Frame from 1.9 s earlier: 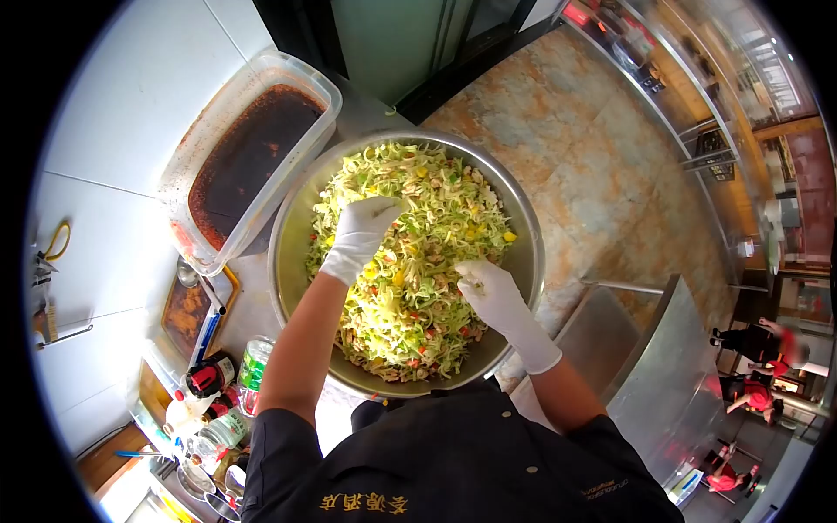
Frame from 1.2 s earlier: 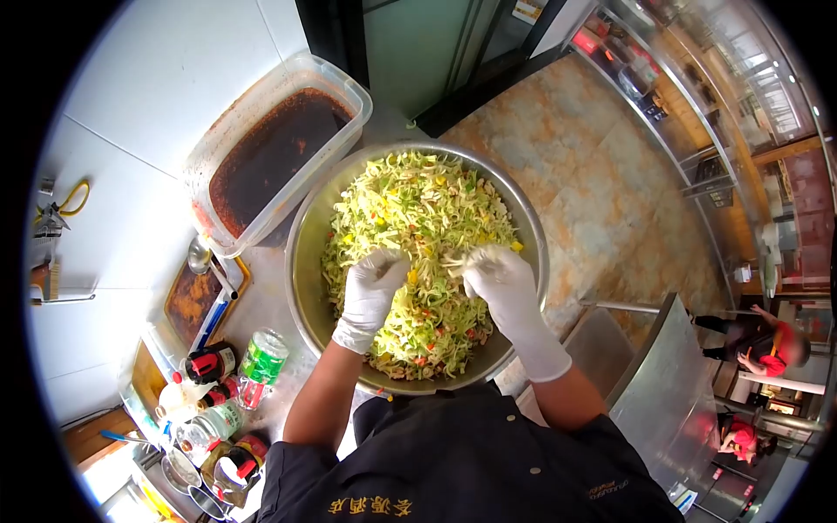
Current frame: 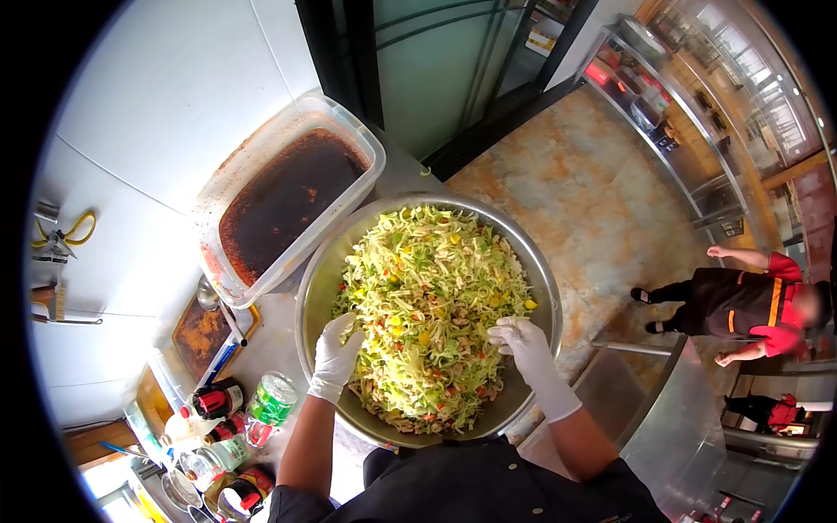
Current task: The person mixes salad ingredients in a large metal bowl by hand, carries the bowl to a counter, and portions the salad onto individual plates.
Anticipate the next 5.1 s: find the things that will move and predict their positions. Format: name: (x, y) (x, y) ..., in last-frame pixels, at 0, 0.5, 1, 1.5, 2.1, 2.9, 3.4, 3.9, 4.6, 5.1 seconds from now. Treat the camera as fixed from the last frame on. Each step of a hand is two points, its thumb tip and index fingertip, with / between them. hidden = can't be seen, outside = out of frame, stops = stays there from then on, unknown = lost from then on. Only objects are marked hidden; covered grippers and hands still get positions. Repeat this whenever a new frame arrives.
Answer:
large metal bowl of salad: (428, 320) (428, 320) (428, 320) (428, 320) (428, 320) (428, 320) (428, 320) (427, 321) (570, 304) (677, 270)
left hand: (361, 334)/(352, 318) (365, 321)/(339, 299) (437, 320)/(425, 299) (446, 251)/(450, 218) (421, 278)/(420, 269) (429, 313)/(427, 278) (399, 357)/(397, 349) (300, 334)/(310, 334) (519, 240)/(521, 248) (672, 199)/(669, 205)
right hand: (505, 330)/(499, 323) (509, 309)/(519, 297) (448, 326)/(451, 306) (447, 280)/(458, 222) (457, 278)/(451, 272) (479, 335)/(482, 284) (507, 365)/(506, 355) (543, 335)/(540, 336) (650, 357)/(641, 357) (716, 337)/(708, 337)

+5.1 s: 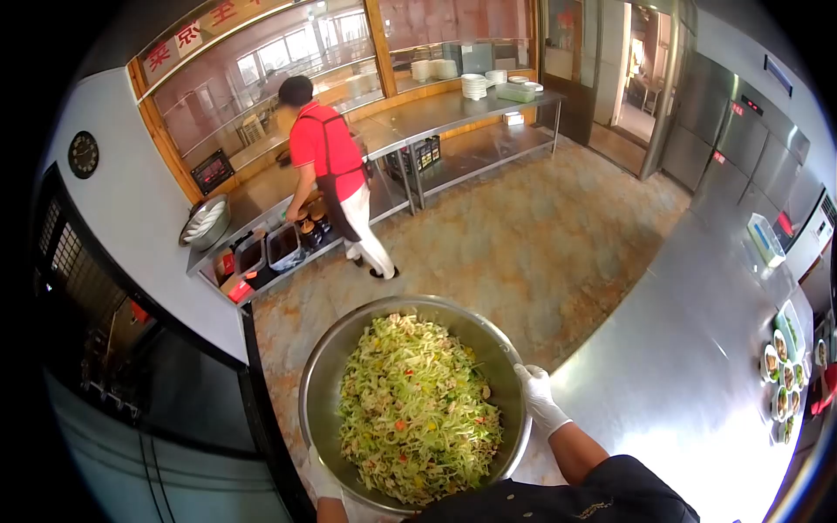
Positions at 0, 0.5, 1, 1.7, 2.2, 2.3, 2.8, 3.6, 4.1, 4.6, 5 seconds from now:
large metal bowl of salad: (415, 405) (465, 257) (447, 186) (417, 196) (419, 173) stops
stack of white plates: (473, 86) (473, 86) (473, 86) (473, 86) (473, 86) (473, 86) (473, 102) (473, 108) stops
left hand: (313, 444)/(323, 441) (381, 250)/(389, 254) (390, 178)/(393, 181) (394, 196)/(398, 200) (439, 130)/(434, 133) (463, 124)/(461, 125) (491, 111)/(485, 111) (485, 115)/(483, 116) stops
right hand: (517, 367)/(515, 372) (545, 238)/(544, 246) (501, 158)/(500, 164) (460, 133)/(461, 137) (496, 104)/(498, 103) (498, 103)/(499, 102) (491, 102)/(490, 104) stops

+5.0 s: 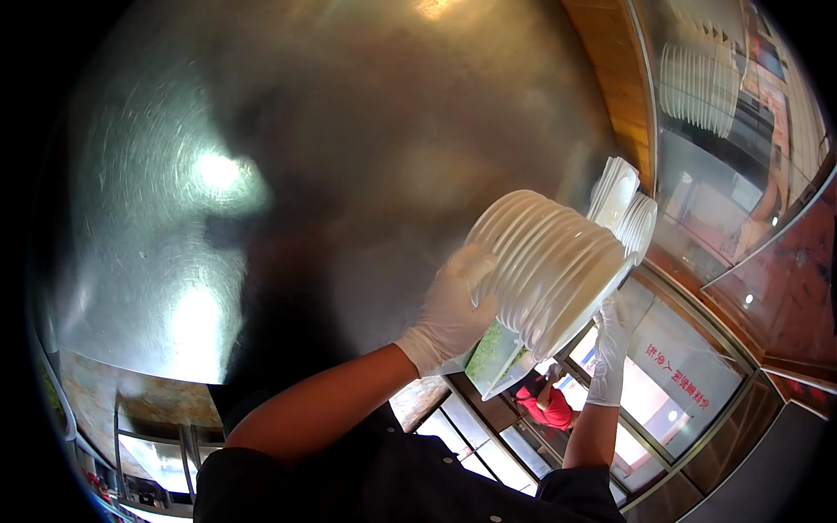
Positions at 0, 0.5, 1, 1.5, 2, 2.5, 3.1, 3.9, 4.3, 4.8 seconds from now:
stack of white plates: (547, 271) (574, 286) (556, 334) (314, 434) (157, 452) stops
round white plate: hidden hidden hidden hidden (160, 427) (173, 461) hidden hidden hidden hidden
left hand: (488, 296)/(491, 259) (501, 238)/(492, 213) (457, 297)/(452, 262) (195, 399)/(206, 350) unknown
right hand: (607, 297)/(604, 287) (627, 265)/(597, 249) (562, 329)/(550, 288) (408, 462)/(392, 363) (264, 496)/(280, 465) outside/(279, 520) unknown

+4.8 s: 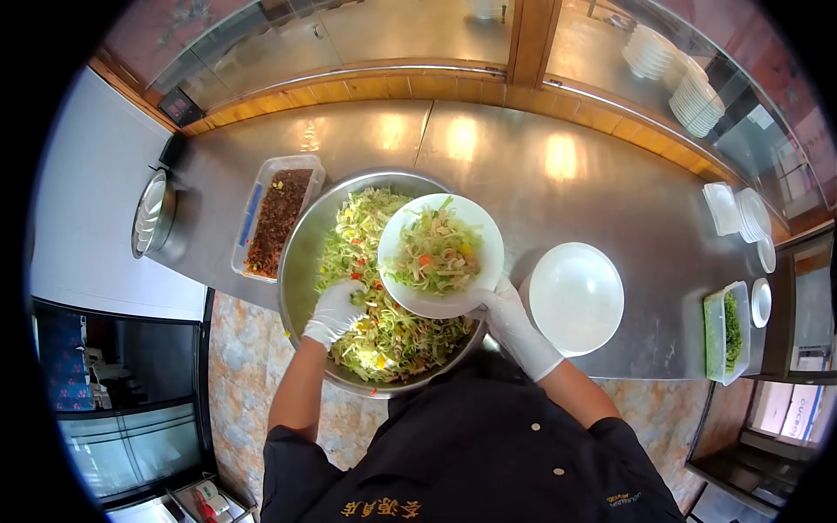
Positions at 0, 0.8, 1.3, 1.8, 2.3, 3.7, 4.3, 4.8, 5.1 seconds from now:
round white plate: (441, 256) (613, 234) (670, 247) (675, 256) stops
round white plate: (577, 298) (577, 298) (577, 298) (577, 298) (577, 294) (555, 248) (431, 278) (445, 267) (424, 270)
left hand: (361, 307)/(363, 292) (593, 176)/(590, 154) (375, 304)/(368, 287) (357, 333)/(345, 312) (375, 236)/(355, 205) (365, 274)/(360, 245) (358, 280)/(345, 241) (361, 298)/(364, 272) (420, 290)/(435, 250)
right hand: (474, 292)/(471, 269) (637, 288)/(636, 266) (670, 274)/(675, 265) (654, 296)/(649, 302) (609, 315)/(615, 323) (601, 274)/(602, 244) (470, 301)/(464, 274) (483, 297)/(481, 270) (463, 296)/(461, 272)

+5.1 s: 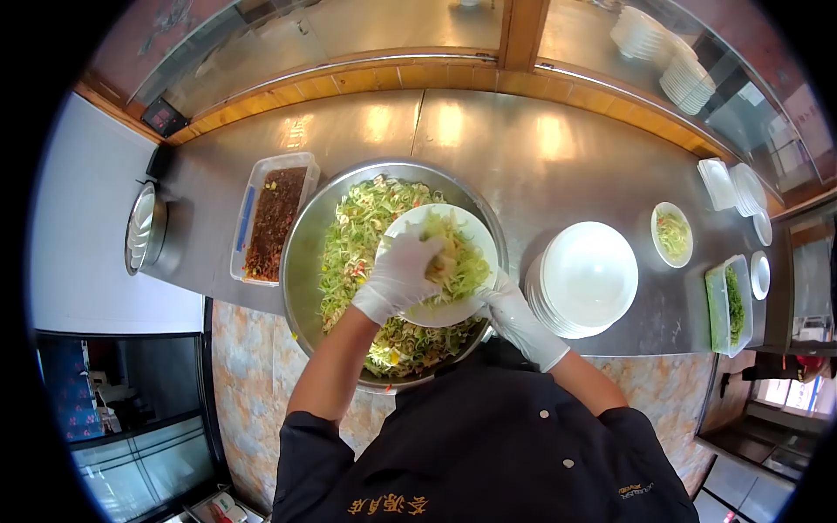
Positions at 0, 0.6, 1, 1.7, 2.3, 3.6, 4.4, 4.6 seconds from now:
round white plate: (437, 264) (541, 235) (674, 287) (673, 314) stops
round white plate: (590, 275) (590, 275) (590, 275) (590, 275) (588, 274) (416, 266) (455, 259) (435, 258)
left hand: (436, 284)/(448, 243) (374, 197)/(375, 198) (368, 257)/(353, 242) (386, 298)/(382, 285) (337, 279)/(310, 269) (399, 263)/(394, 217) (352, 293)/(355, 268) (357, 275)/(365, 241)
right hand: (477, 287)/(472, 263) (583, 288)/(582, 253) (682, 327)/(684, 312) (663, 341)/(661, 332) (623, 288)/(623, 288) (451, 282)/(446, 260) (493, 282)/(490, 261) (472, 279)/(469, 258)

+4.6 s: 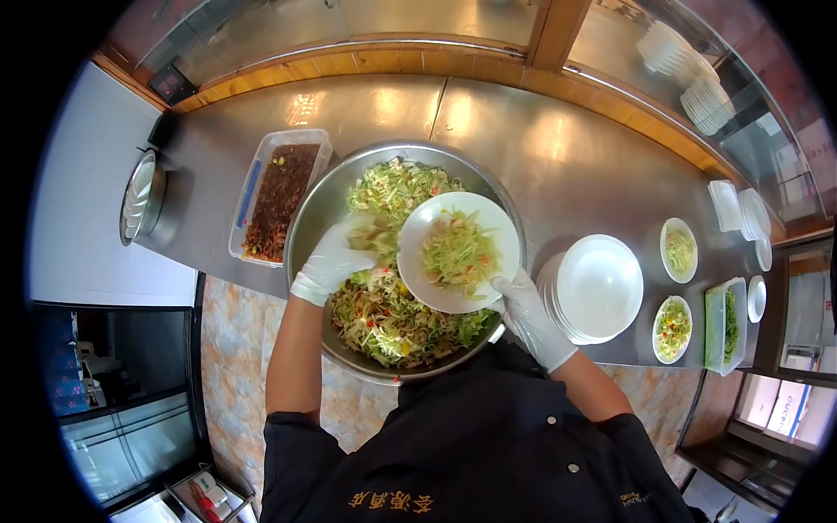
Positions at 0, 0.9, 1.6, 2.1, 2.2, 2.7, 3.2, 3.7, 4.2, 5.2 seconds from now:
round white plate: (458, 252) (617, 163) (663, 174) stops
round white plate: (599, 285) (599, 285) (599, 285) (599, 285) (599, 285) (603, 294) (597, 286) (602, 289) (601, 289) (631, 288)
left hand: (380, 264)/(392, 229) (433, 138)/(438, 133) (350, 304)/(337, 310) (343, 281)/(339, 281) (346, 275)/(345, 276) (391, 237)/(377, 209) (391, 276)/(388, 232) (393, 229)/(391, 188) (381, 301)/(384, 254) (373, 286)/(385, 268)
right hand: (495, 277)/(492, 256) (649, 203)/(639, 180) (657, 193)/(664, 191) (643, 205)/(642, 202) (649, 225)/(643, 223) (631, 312)/(634, 319) (621, 306)/(622, 315) (620, 306)/(635, 308) (618, 304)/(627, 306) (661, 301)/(666, 277)

